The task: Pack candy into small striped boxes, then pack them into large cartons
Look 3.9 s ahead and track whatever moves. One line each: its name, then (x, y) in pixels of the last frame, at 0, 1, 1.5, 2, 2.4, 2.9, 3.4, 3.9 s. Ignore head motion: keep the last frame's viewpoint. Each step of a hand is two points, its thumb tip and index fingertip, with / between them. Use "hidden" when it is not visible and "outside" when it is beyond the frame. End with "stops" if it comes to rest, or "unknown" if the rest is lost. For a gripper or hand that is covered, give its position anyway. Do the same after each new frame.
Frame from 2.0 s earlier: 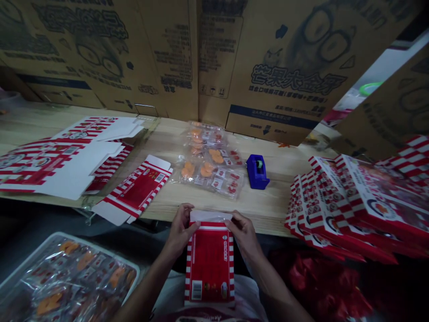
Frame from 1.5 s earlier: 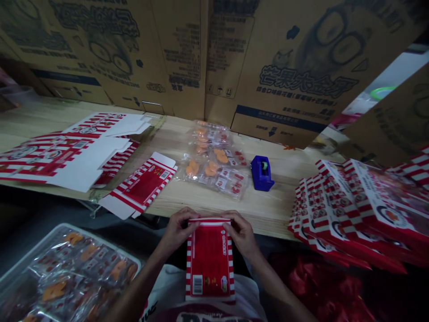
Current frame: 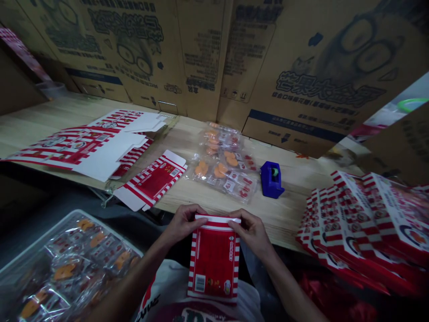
red and white striped candy box: (214, 258) (219, 257) (220, 255) (220, 261) (227, 266) (224, 267) (226, 266) (228, 267)
left hand: (208, 220)/(207, 220) (220, 222)/(214, 224) (222, 220)/(220, 222) (224, 221)/(221, 225) (233, 225)/(229, 227) (232, 225)/(230, 228) (234, 235)/(230, 231) (234, 237)/(231, 233)

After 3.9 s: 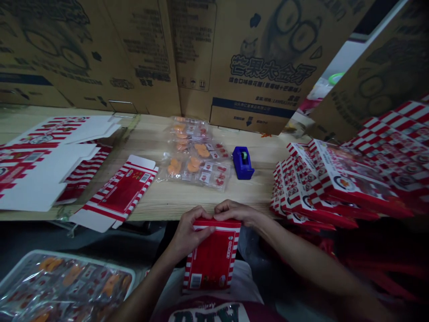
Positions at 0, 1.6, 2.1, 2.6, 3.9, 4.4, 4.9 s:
red and white striped candy box: (212, 256) (309, 139) stops
red and white striped candy box: (122, 193) hidden hidden (129, 196) (143, 196) stops
right hand: (214, 220)/(223, 219) (389, 222)/outside (245, 204)/(247, 190) (186, 214)/(180, 210) (130, 177)/(134, 172) (130, 176)/(134, 173) (124, 170)/(125, 173)

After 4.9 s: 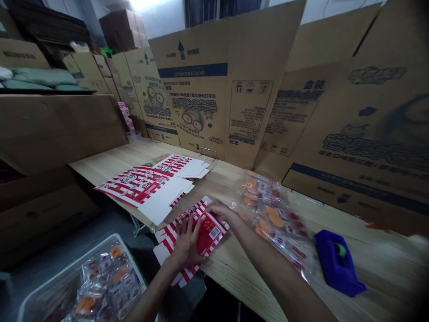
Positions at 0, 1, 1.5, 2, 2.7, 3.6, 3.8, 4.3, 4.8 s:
red and white striped candy box: (199, 234) (226, 245) (262, 255) (261, 263) (258, 313) outside stops
left hand: (203, 260)/(200, 219) (228, 253)/(209, 213) (246, 254)/(241, 261) (245, 269)/(245, 261) (245, 263)/(242, 246) unknown
right hand: (202, 209)/(202, 211) (236, 254)/(234, 230) (279, 251)/(271, 242) (279, 254)/(272, 246) (280, 277)/(277, 259) (274, 277)/(269, 277) (269, 278)/(267, 270) (274, 276)/(274, 280) (350, 281)/(346, 274)

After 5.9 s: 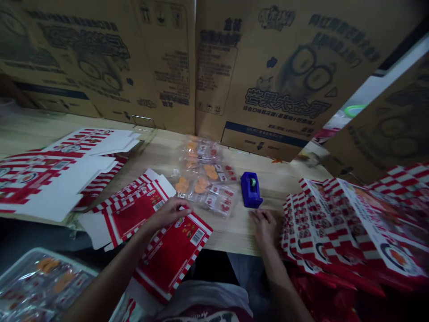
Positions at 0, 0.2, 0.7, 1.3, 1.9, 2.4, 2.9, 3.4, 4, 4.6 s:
red and white striped candy box: (172, 253) (170, 259) (170, 262) (174, 237) (179, 229) (176, 237) (179, 227) (181, 229) (183, 227) (192, 235)
clear packet of orange and red candy: (213, 194) (213, 194) (213, 194) (213, 192) (211, 192) (216, 204) (240, 231) (239, 236) (221, 227) hidden
left hand: (193, 210)/(192, 213) (198, 216)/(195, 219) (199, 222)/(198, 224) (156, 197)/(156, 197) (179, 265)/(190, 216) (182, 266)/(189, 218) (187, 246)/(190, 209) (192, 246)/(196, 209) (191, 253)/(198, 211) (201, 255)/(207, 215)
right hand: (257, 208)/(257, 213) (223, 221)/(226, 225) (195, 235)/(204, 230) (209, 201)/(209, 205) (206, 188)/(207, 181) (220, 183)/(217, 184) (237, 208)/(228, 200) (227, 219)/(216, 213) (240, 214)/(237, 205) (221, 229)/(221, 218)

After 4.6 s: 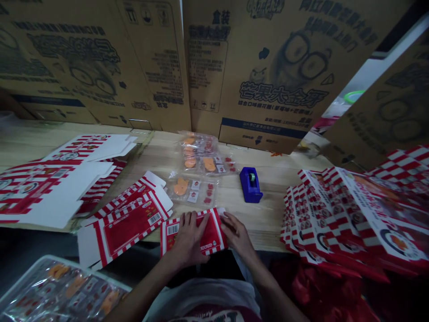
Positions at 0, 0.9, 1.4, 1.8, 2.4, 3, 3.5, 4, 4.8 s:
red and white striped candy box: (193, 234) (206, 260) (206, 263) (205, 267) (206, 266) (205, 269) (204, 265) (207, 264) (208, 270)
left hand: (204, 253)/(207, 214) (199, 244)/(195, 218) (193, 224)/(187, 215) (192, 226)/(193, 233) (193, 224)/(194, 229) (197, 228)/(198, 231) (199, 225)/(198, 229) (202, 223)/(200, 229) (214, 229)/(211, 230)
right hand: (221, 226)/(221, 216) (220, 227)/(220, 218) (215, 222)/(217, 215) (217, 224)/(219, 230) (215, 222)/(218, 227) (245, 203)/(245, 199) (258, 188)/(257, 191) (258, 202)/(256, 208) (219, 228)/(220, 232)

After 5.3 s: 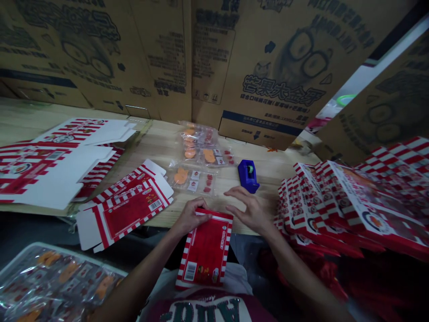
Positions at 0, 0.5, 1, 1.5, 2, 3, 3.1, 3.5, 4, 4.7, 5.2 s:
red and white striped candy box: (205, 249) (205, 249) (207, 226) outside (337, 182) stops
red and white striped candy box: (129, 211) (129, 211) (129, 211) (135, 214) (140, 217) (184, 214) (182, 212) (197, 202) (197, 211) (197, 226) (199, 233)
left hand: (212, 214)/(207, 214) (210, 215)/(209, 214) (182, 210)/(180, 192) unknown
right hand: (225, 209)/(220, 196) (214, 217)/(210, 213) (225, 221)/(231, 217) outside unknown

